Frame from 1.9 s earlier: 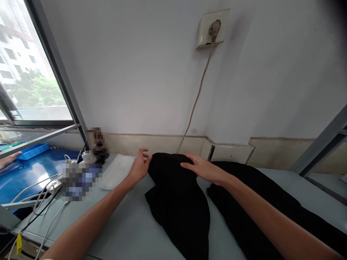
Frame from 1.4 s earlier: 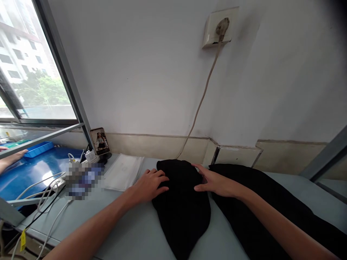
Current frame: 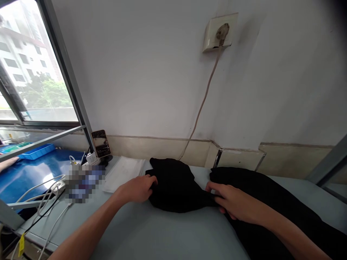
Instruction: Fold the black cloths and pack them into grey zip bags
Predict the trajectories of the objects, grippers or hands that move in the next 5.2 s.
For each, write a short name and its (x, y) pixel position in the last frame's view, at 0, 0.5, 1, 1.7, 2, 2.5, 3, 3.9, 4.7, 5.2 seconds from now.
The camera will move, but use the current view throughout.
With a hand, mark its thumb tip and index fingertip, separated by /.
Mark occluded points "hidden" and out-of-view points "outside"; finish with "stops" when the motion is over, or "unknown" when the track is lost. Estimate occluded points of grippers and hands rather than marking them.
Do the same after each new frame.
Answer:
black cloth: (175, 188) (175, 172) (177, 168) (184, 204) (183, 220) (181, 225) (179, 226) (179, 222) (178, 214) (178, 218)
left hand: (150, 189)/(158, 185) (148, 175)/(159, 170) (150, 174)/(159, 171) (153, 210)/(163, 217) (169, 204)/(169, 204) (172, 188)/(172, 191) (164, 182)/(163, 182) (165, 166)/(161, 170) (166, 196)/(161, 195) (175, 206)/(180, 190)
right hand: (213, 195)/(208, 194) (213, 180)/(207, 182) (215, 181)/(211, 185) (226, 225)/(231, 239) (204, 197)/(205, 209) (195, 186)/(202, 199) unknown

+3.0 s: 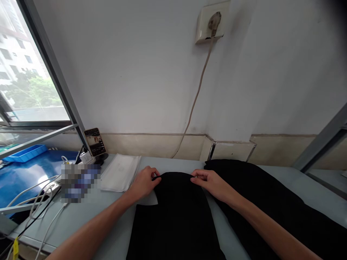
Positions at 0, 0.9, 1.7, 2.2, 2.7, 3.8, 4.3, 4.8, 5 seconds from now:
black cloth: (175, 219) (174, 215) (173, 208) (173, 211) (174, 209) (175, 199) (176, 190) (173, 181) (173, 180)
left hand: (159, 177)/(158, 178) (160, 162)/(156, 165) (160, 191)/(156, 191) (169, 200)/(175, 184) (165, 218)/(171, 184) (170, 188)/(170, 186) (172, 191)/(170, 186) (172, 215)/(173, 190) (167, 213)/(173, 191)

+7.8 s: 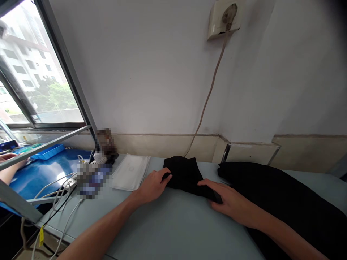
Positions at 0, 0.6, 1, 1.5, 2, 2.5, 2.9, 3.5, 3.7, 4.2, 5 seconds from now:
black cloth: (185, 176) (185, 177) (185, 176) (188, 190) (194, 191) (194, 188) (198, 189) (190, 186) (189, 188) (188, 196) (188, 193)
left hand: (172, 175)/(172, 179) (171, 173)/(171, 177) (173, 174)/(172, 178) (180, 188)/(176, 193) (172, 169)/(169, 169) (168, 168)/(166, 161) (180, 190)/(188, 186) (184, 197)/(190, 182) (184, 199)/(190, 182) (180, 192)/(184, 188) (185, 196)/(183, 178)
right hand: (212, 201)/(197, 184) (206, 193)/(198, 189) (204, 187)/(206, 194) (205, 192)/(204, 193) (205, 176)/(205, 178) (207, 177)/(209, 172) (206, 178)/(208, 173) (195, 195)/(187, 175) (194, 197)/(189, 178) (193, 201)/(187, 181) (193, 201)/(192, 179)

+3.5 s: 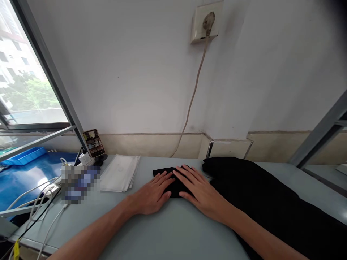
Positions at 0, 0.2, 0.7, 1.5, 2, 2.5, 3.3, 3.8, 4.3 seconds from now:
black cloth: (176, 183) (175, 184) (174, 192) (174, 190) (175, 189) (175, 189) (175, 189) (180, 203) (180, 207)
left hand: (171, 194)/(176, 179) (170, 195)/(176, 178) (167, 189)/(171, 184) (171, 193)/(170, 176) (170, 192)/(168, 174) (170, 192)/(168, 174) (171, 192)/(168, 174) (170, 200)/(176, 178) (165, 177)/(160, 178)
right hand: (180, 191)/(173, 172) (180, 193)/(176, 175) (179, 197)/(174, 177) (179, 196)/(178, 175) (180, 196)/(181, 174) (180, 197)/(180, 174) (179, 195)/(180, 173) (182, 185)/(182, 174) (180, 197)/(181, 192)

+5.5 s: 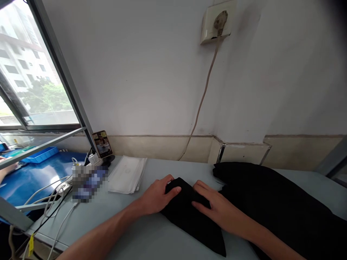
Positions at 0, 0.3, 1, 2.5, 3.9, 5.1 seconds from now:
black cloth: (191, 214) (195, 224) (196, 224) (203, 216) (208, 224) (214, 224)
frosted grey zip bag with logo: (127, 175) (127, 175) (127, 175) (126, 173) (168, 179) (182, 193)
left hand: (180, 186)/(174, 190) (185, 191)/(182, 196) (183, 187)/(180, 197) (140, 167)/(138, 166) (179, 188)/(180, 189) (182, 192)/(179, 187)
right hand: (192, 199)/(194, 200) (192, 200)/(187, 181) (192, 197)/(185, 190) (193, 186)/(187, 183) (192, 191)/(185, 188) (193, 186)/(185, 183)

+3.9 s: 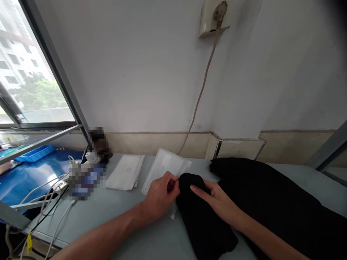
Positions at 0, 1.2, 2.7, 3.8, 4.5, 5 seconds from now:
black cloth: (205, 218) (211, 218) (187, 173) (202, 170) (203, 172) (205, 174)
frosted grey zip bag with logo: (165, 176) (180, 188) (162, 169) (178, 183) (178, 185) (180, 188)
left hand: (177, 184)/(177, 185) (179, 188)/(177, 183) (165, 165)/(163, 167) (175, 177)/(179, 179) (177, 179)/(180, 180) (177, 179)/(180, 182)
right hand: (189, 186)/(182, 183) (190, 181)/(182, 179) (191, 179)/(190, 173) (198, 173)/(192, 170) (195, 179)/(188, 172) (195, 180)/(190, 168)

